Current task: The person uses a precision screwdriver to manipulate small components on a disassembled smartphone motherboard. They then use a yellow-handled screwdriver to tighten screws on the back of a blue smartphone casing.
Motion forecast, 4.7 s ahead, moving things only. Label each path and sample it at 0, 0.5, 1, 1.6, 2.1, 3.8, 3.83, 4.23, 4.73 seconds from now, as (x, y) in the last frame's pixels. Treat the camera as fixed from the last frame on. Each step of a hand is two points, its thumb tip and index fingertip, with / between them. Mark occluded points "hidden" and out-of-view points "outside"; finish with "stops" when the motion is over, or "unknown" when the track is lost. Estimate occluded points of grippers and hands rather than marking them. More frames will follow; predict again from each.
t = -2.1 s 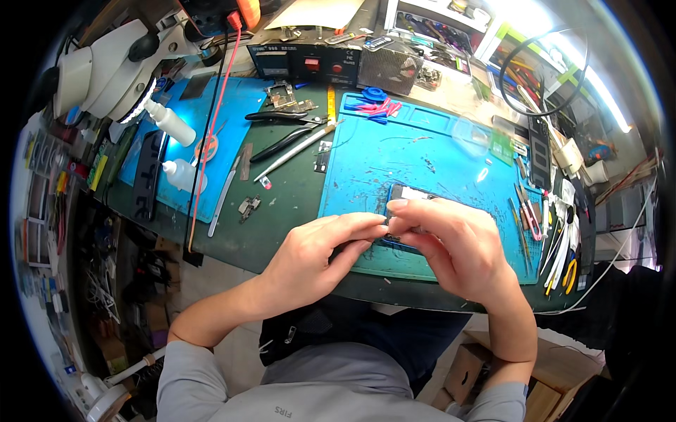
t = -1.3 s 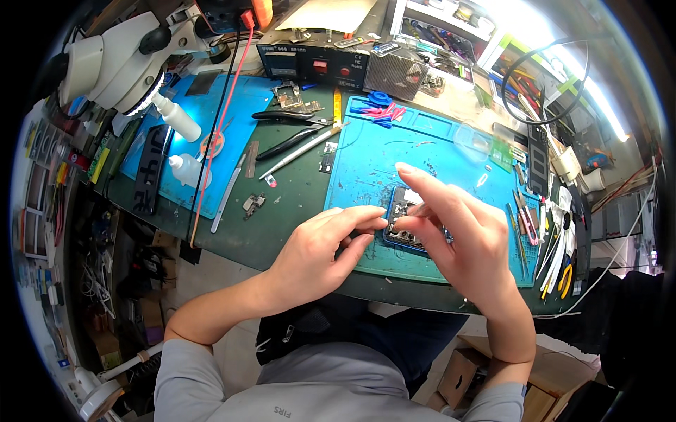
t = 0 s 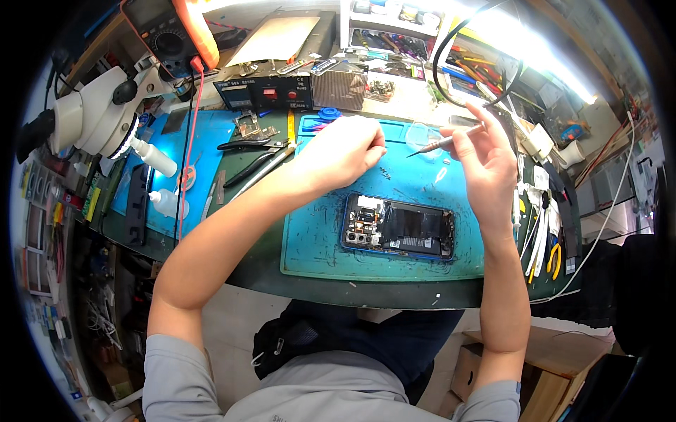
silver precision screwdriver with orange cap: (443, 142) (421, 161) (419, 171) (395, 208) (389, 207) (428, 156) stops
left hand: (380, 155)/(375, 149) (381, 183)/(385, 167) (373, 197)/(377, 180) (345, 237)/(371, 219) (337, 212)/(357, 195) (379, 177)/(379, 169) (379, 178)/(379, 170) (382, 178)/(380, 172) (363, 172)/(364, 165)
right hand: (457, 134)/(464, 104) (433, 154)/(440, 114) (430, 164)/(441, 122) (391, 216)/(381, 175) (380, 222)/(371, 169) (436, 150)/(435, 118) stops

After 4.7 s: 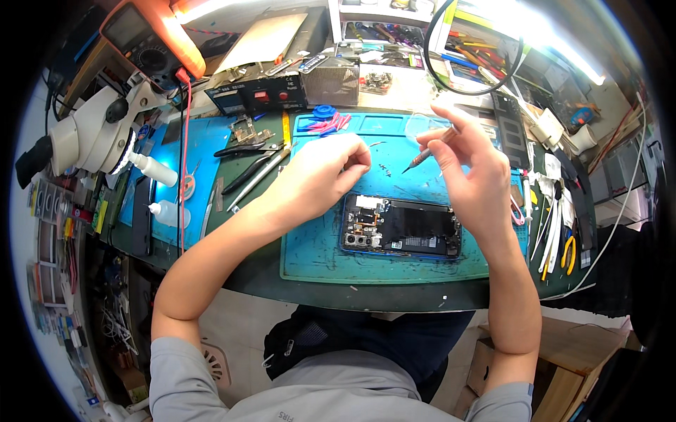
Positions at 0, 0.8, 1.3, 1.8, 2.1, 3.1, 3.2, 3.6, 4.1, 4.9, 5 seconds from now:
silver precision screwdriver with orange cap: (429, 151) (426, 149) (414, 162) (410, 179) (391, 206) (366, 203) (366, 206) (367, 200) (362, 199) (427, 145) (427, 146)
left hand: (362, 169)/(363, 162) (369, 172)/(375, 158) (375, 185)/(384, 167) (353, 197)/(360, 177) (329, 227)/(357, 207) (320, 212)/(342, 199) (321, 212)/(342, 199) (322, 211)/(342, 198) (323, 210)/(341, 197) (369, 164)/(372, 157) (374, 166)/(376, 159)
right hand: (437, 142)/(435, 108) (436, 142)/(440, 104) (427, 155)/(431, 110) (417, 177)/(430, 129) (393, 203)/(391, 164) (364, 216)/(341, 163) (365, 212)/(340, 159) (361, 216)/(342, 156) (364, 209)/(334, 153) (437, 137)/(440, 96) (433, 140)/(434, 101)

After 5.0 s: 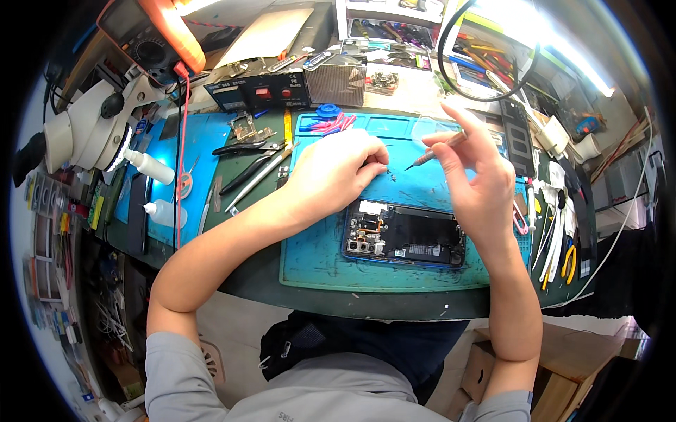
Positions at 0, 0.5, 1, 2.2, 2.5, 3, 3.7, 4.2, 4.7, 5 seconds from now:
silver precision screwdriver with orange cap: (434, 152) (438, 149) (437, 149) (421, 171) (415, 182) (406, 194) (404, 193) (400, 195) (399, 190) (441, 155)
left hand: (378, 169)/(380, 163) (379, 165)/(377, 157) (375, 166)/(366, 171) (375, 196)/(387, 171) (375, 201)/(387, 173) (371, 213)/(384, 187) (374, 166)/(377, 153) (389, 171)/(387, 166) (396, 160)/(387, 151) (385, 164)/(385, 153)
right hand: (441, 146)/(443, 105) (441, 142)/(447, 102) (449, 139)/(456, 97) (427, 166)/(433, 112) (415, 181)/(416, 124) (410, 196)/(392, 154) (407, 192)/(401, 130) (405, 194)/(394, 130) (406, 185)/(396, 127) (449, 143)/(455, 94)

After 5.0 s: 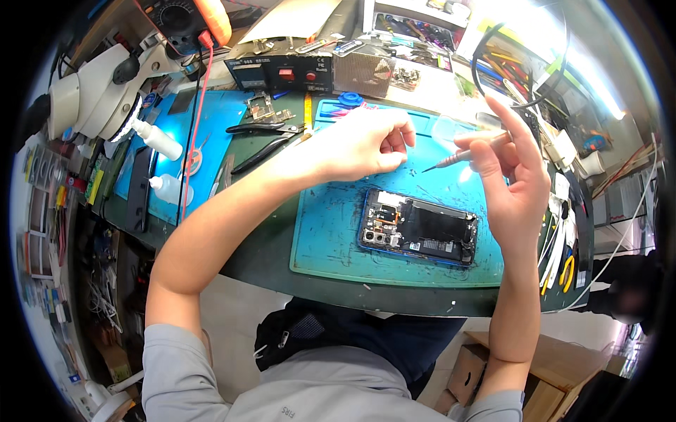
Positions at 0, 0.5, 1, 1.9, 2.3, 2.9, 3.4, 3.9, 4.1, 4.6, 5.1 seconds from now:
silver precision screwdriver with orange cap: (465, 154) (462, 153) (459, 155) (442, 194) (435, 210) (427, 221) (427, 220) (426, 220) (427, 220) (429, 221) (432, 219)
left hand: (404, 158)/(403, 147) (398, 156)/(398, 142) (405, 174)/(408, 153) (393, 216)/(405, 194) (377, 233)/(404, 207) (379, 238)/(399, 219) (381, 240)/(396, 221) (379, 237)/(398, 219) (381, 238)/(397, 222) (382, 176)/(390, 164) (406, 168)/(403, 162)
right hand: (474, 144)/(483, 98) (473, 141)/(479, 103) (471, 143)/(481, 103) (446, 185)/(453, 134) (424, 215)/(421, 169) (429, 222)/(412, 193) (429, 223)/(415, 189) (430, 222)/(414, 183) (427, 224)/(413, 187) (421, 229)/(416, 174) (433, 224)/(428, 162)

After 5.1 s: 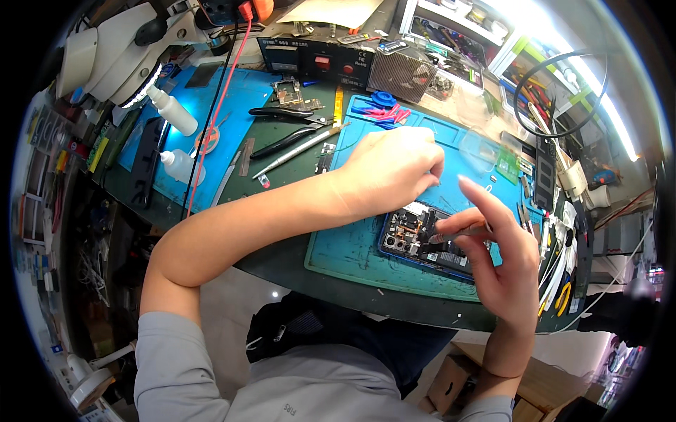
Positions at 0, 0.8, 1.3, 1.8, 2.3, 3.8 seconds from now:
silver precision screwdriver with orange cap: (458, 233) (457, 234) (498, 206) (495, 178) (498, 178) (454, 227)
left hand: (430, 176)/(428, 170) (430, 181)/(425, 174) (433, 176)/(432, 167) (437, 178)/(439, 164) (440, 183)/(440, 161) (401, 229)/(427, 212)
right hand: (456, 238)/(464, 177) (457, 238)/(453, 183) (501, 201)/(517, 148) (512, 173)/(529, 136) (520, 174)/(534, 138) (455, 226)/(451, 194)

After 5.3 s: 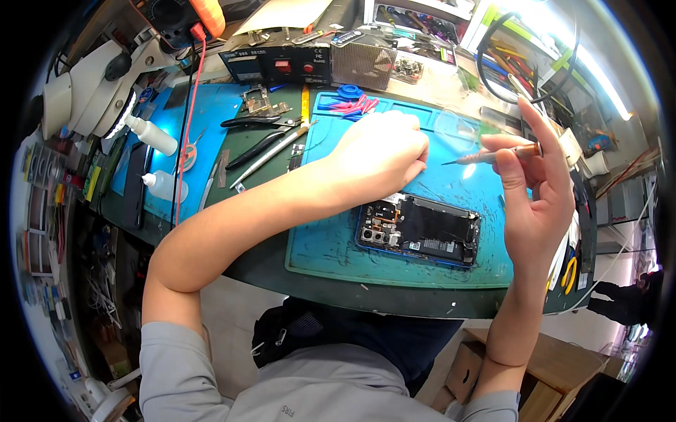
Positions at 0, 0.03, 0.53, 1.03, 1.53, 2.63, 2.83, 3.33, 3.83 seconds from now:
silver precision screwdriver with orange cap: (490, 155) (491, 156) (484, 149) (472, 154) (468, 151) (406, 188) (405, 191) (396, 180) (395, 180)
left hand: (419, 167)/(415, 159) (420, 166)/(415, 158) (419, 156)/(419, 138) (408, 162)/(408, 141) (401, 157)/(403, 134) (356, 209)/(377, 191) (357, 210)/(377, 191) (352, 202)/(372, 183) (350, 199)/(370, 179)
right hand: (505, 148)/(519, 101) (505, 147)/(519, 101) (498, 143)/(513, 104) (493, 148)/(506, 109) (495, 148)/(500, 129) (411, 185)/(411, 138) (406, 190)/(399, 145) (396, 185)/(382, 124) (399, 183)/(383, 116)

